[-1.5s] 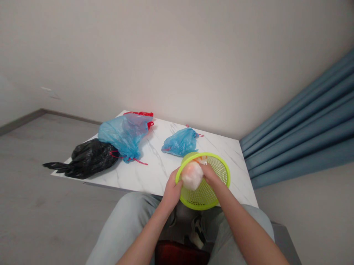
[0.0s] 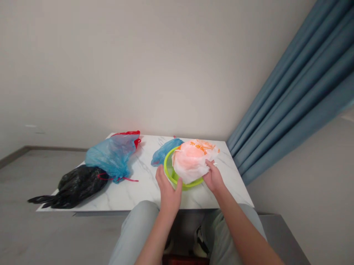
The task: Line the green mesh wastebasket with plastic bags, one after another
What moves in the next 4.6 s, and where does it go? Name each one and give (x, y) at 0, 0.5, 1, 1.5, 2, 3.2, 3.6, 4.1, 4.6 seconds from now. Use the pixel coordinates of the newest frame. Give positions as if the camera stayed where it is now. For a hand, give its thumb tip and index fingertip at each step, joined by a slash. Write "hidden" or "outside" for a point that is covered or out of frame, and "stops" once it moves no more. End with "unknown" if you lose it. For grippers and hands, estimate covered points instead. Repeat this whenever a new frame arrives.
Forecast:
white plastic bag with orange print: (192, 160) (172, 160) (159, 168) (141, 178) (154, 196) (170, 178) (186, 146) (185, 157) (185, 174)
left hand: (181, 179)/(165, 165) (162, 178)/(156, 159) (145, 177)/(149, 176) (103, 176)/(109, 173) (116, 178)/(122, 172) (119, 172)/(121, 180) (163, 148)/(170, 144) (172, 164)/(175, 153) (184, 176)/(183, 172)
right hand: (205, 160)/(204, 152) (185, 170)/(185, 155) (170, 181)/(173, 172) (176, 184)/(181, 193) (188, 182)/(185, 178) (214, 156)/(209, 158) (214, 153)/(224, 144) (201, 151)/(197, 144) (187, 172)/(185, 170)

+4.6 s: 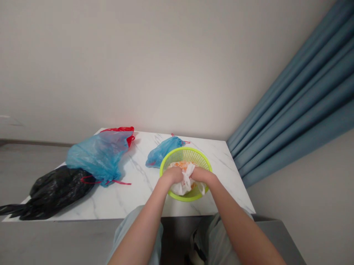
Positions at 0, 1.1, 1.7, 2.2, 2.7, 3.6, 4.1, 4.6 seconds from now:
green mesh wastebasket: (186, 174) (186, 174) (186, 174) (185, 180) (184, 182) (187, 187) (203, 193) (194, 174)
white plastic bag with orange print: (184, 179) (183, 169) (187, 170) (184, 174) (183, 175) (185, 182) (199, 185) (192, 171)
left hand: (182, 181)/(182, 176) (142, 148)/(132, 141) (170, 158)/(170, 158) (167, 151)/(166, 157) (167, 161)/(163, 164) (160, 201)/(158, 175) (182, 209)/(180, 179) (169, 186)/(167, 178)
right hand: (187, 176)/(184, 174) (205, 157)/(201, 157) (202, 152)/(201, 157) (199, 152)/(198, 156) (197, 161)/(199, 162) (207, 179)/(203, 173) (227, 186)/(227, 186) (217, 187)/(219, 187)

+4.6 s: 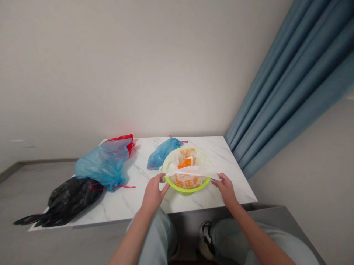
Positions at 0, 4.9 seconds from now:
green mesh wastebasket: (188, 169) (179, 169)

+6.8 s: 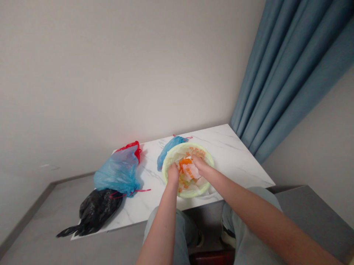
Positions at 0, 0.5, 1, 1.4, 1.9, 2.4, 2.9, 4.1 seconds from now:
green mesh wastebasket: (188, 170) (188, 170) (188, 170) (188, 170) (188, 170) (188, 170) (181, 163) (176, 162)
white plastic bag with orange print: (188, 171) (187, 171) (185, 168) (187, 164) (187, 164) (187, 164) (182, 164) (177, 164)
left hand: (174, 163)/(179, 165) (172, 165)/(177, 165) (173, 161)/(172, 160) (168, 160)/(170, 156) unknown

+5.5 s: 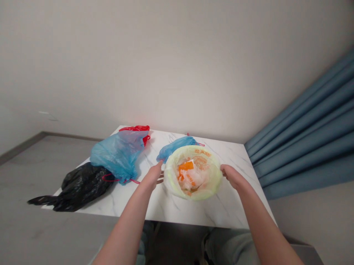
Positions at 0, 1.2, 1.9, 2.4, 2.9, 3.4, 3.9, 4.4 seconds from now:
green mesh wastebasket: (193, 172) (202, 175) stops
white plastic bag with orange print: (192, 174) (197, 175) (198, 174) (197, 174) (199, 177) (199, 179) (199, 177) (197, 176)
left hand: (164, 162)/(165, 167) (176, 167)/(172, 167) (170, 162)/(167, 173) (179, 163)/(175, 168) (182, 164)/(176, 170) (177, 164)/(175, 167) (181, 158)/(178, 151) (177, 174)/(175, 175)
right hand: (221, 169)/(221, 171) (222, 162)/(225, 159) (226, 159)/(227, 159) (224, 172)/(224, 176) (225, 169)/(227, 167) (219, 168)/(221, 162) (211, 174)/(211, 171) (229, 154)/(225, 160)

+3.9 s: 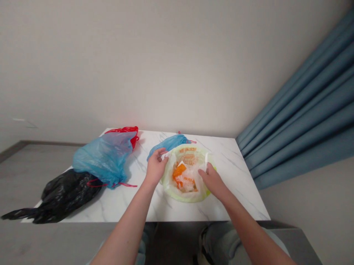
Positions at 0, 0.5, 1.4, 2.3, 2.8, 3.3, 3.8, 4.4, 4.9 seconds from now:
white plastic bag with orange print: (187, 174) (187, 174) (188, 175) (190, 173) (187, 165) (187, 166) (185, 163) (191, 162) (189, 163)
left hand: (169, 157)/(167, 150) (165, 174)/(164, 175) (168, 174)/(167, 173) (162, 160)/(168, 168) (142, 154)/(158, 158) (151, 152)/(167, 152) (158, 155)/(158, 158) (137, 153)/(133, 148) (158, 151)/(161, 149)
right hand: (200, 170)/(201, 167) (218, 149)/(214, 155) (212, 151)/(212, 150) (213, 144)/(209, 145) (221, 143)/(222, 144) (209, 160)/(212, 163) unknown

